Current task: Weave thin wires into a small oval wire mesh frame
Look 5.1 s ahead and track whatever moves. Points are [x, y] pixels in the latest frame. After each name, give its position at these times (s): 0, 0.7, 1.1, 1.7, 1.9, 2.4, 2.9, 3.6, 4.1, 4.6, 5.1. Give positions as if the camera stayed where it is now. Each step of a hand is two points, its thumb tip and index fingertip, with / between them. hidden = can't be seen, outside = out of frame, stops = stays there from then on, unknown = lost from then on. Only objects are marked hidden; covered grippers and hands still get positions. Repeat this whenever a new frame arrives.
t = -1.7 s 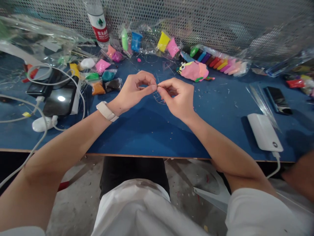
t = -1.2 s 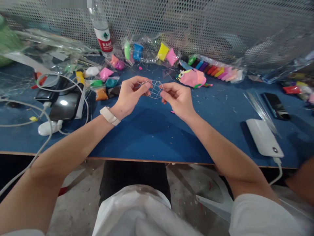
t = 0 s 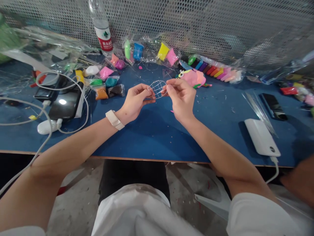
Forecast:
small oval wire mesh frame: [158, 89] [158, 97] [157, 101] [158, 97] [158, 97] [158, 94] [156, 98] [157, 97] [157, 100] stops
left hand: [156, 90]/[151, 92] [161, 96]/[156, 98] [163, 97]/[157, 98] [158, 97]/[156, 96] [159, 99]/[157, 99] [155, 97]/[155, 98] [158, 95]/[155, 97] [157, 95]/[157, 95] [158, 94]/[157, 95] [156, 95]/[156, 96] [157, 97]/[156, 97]
right hand: [167, 86]/[164, 82] [160, 92]/[164, 83] [157, 95]/[159, 88] [157, 93]/[159, 92] [157, 93]/[160, 90] [158, 94]/[161, 90] [158, 95]/[161, 89] [157, 96]/[160, 90] [157, 95]/[161, 90] [156, 97]/[161, 91] [156, 98]/[163, 91]

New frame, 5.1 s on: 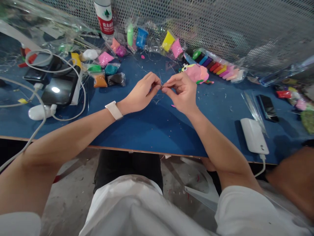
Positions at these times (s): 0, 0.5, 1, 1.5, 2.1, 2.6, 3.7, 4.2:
left hand: [159, 89]/[158, 89] [159, 89]/[159, 89] [161, 86]/[157, 88] [165, 81]/[159, 90] [161, 92]/[153, 89] [162, 92]/[155, 90] [160, 88]/[157, 88] [162, 85]/[159, 89]
right hand: [159, 90]/[166, 83] [160, 91]/[165, 85] [160, 90]/[164, 83] [162, 88]/[162, 82] [159, 87]/[157, 86] [159, 89]/[158, 85] [161, 89]/[162, 85] [164, 83]/[165, 82]

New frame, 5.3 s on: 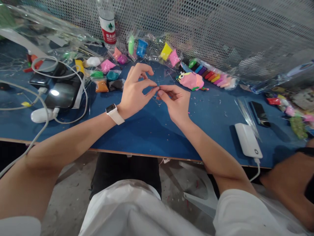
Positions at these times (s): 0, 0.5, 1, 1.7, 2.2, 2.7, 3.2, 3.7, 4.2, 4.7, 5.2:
left hand: [159, 85]/[156, 87] [158, 88]/[156, 87] [156, 91]/[156, 89] [157, 92]/[157, 92] [157, 90]/[156, 91] [157, 94]/[153, 94] [156, 91]/[158, 90] [161, 90]/[159, 93] [158, 92]/[157, 94] [161, 92]/[160, 94] [156, 97]/[158, 99]
right hand: [158, 91]/[156, 88] [159, 91]/[158, 89] [158, 91]/[157, 91] [157, 92]/[157, 92] [158, 89]/[158, 89] [158, 92]/[157, 93] [156, 93]/[156, 91] [161, 89]/[160, 88] [160, 87]/[160, 94] [162, 86]/[159, 95] [161, 97]/[160, 99]

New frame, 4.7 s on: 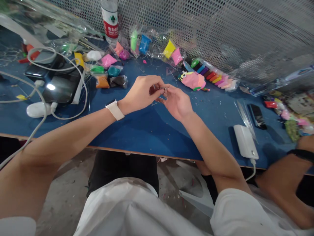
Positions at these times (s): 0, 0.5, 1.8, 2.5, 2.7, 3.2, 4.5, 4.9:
small oval wire mesh frame: [163, 94] [160, 98] [161, 93] [161, 94] [160, 92] [159, 92] [159, 91] [157, 93]
left hand: [164, 90]/[162, 92] [159, 95]/[160, 97] [156, 92]/[159, 95] [156, 93]/[159, 97] [156, 91]/[158, 94] [159, 93]/[157, 94] [159, 89]/[154, 89] [155, 89]/[154, 90]
right hand: [165, 84]/[162, 93] [163, 95]/[162, 97] [161, 96]/[161, 97] [162, 97]/[161, 98] [160, 95]/[161, 93] [165, 83]/[164, 89] [161, 89]/[161, 92] [160, 89]/[158, 91]

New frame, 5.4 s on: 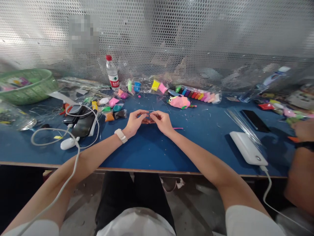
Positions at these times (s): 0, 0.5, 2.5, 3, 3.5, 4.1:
right hand: [149, 115]/[149, 116] [148, 115]/[149, 116] [148, 113]/[151, 117] [147, 115]/[150, 115] [146, 122]/[146, 122] [149, 122]/[150, 120]

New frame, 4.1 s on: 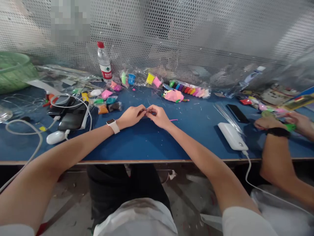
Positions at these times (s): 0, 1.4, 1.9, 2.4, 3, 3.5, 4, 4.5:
small oval wire mesh frame: [146, 112] [145, 113] [145, 113] [145, 94] [145, 91] [145, 93] [145, 95] [150, 102]
long white cable: [41, 140] [41, 140] [41, 140] [41, 140] [74, 147] [56, 148] [63, 147] [63, 147]
left hand: [144, 112]/[145, 113] [143, 113]/[143, 115] [143, 113]/[143, 115] [140, 93]/[141, 97] [142, 90]/[143, 92] [143, 92]/[142, 95] [147, 93]/[145, 94] [149, 100]/[148, 103]

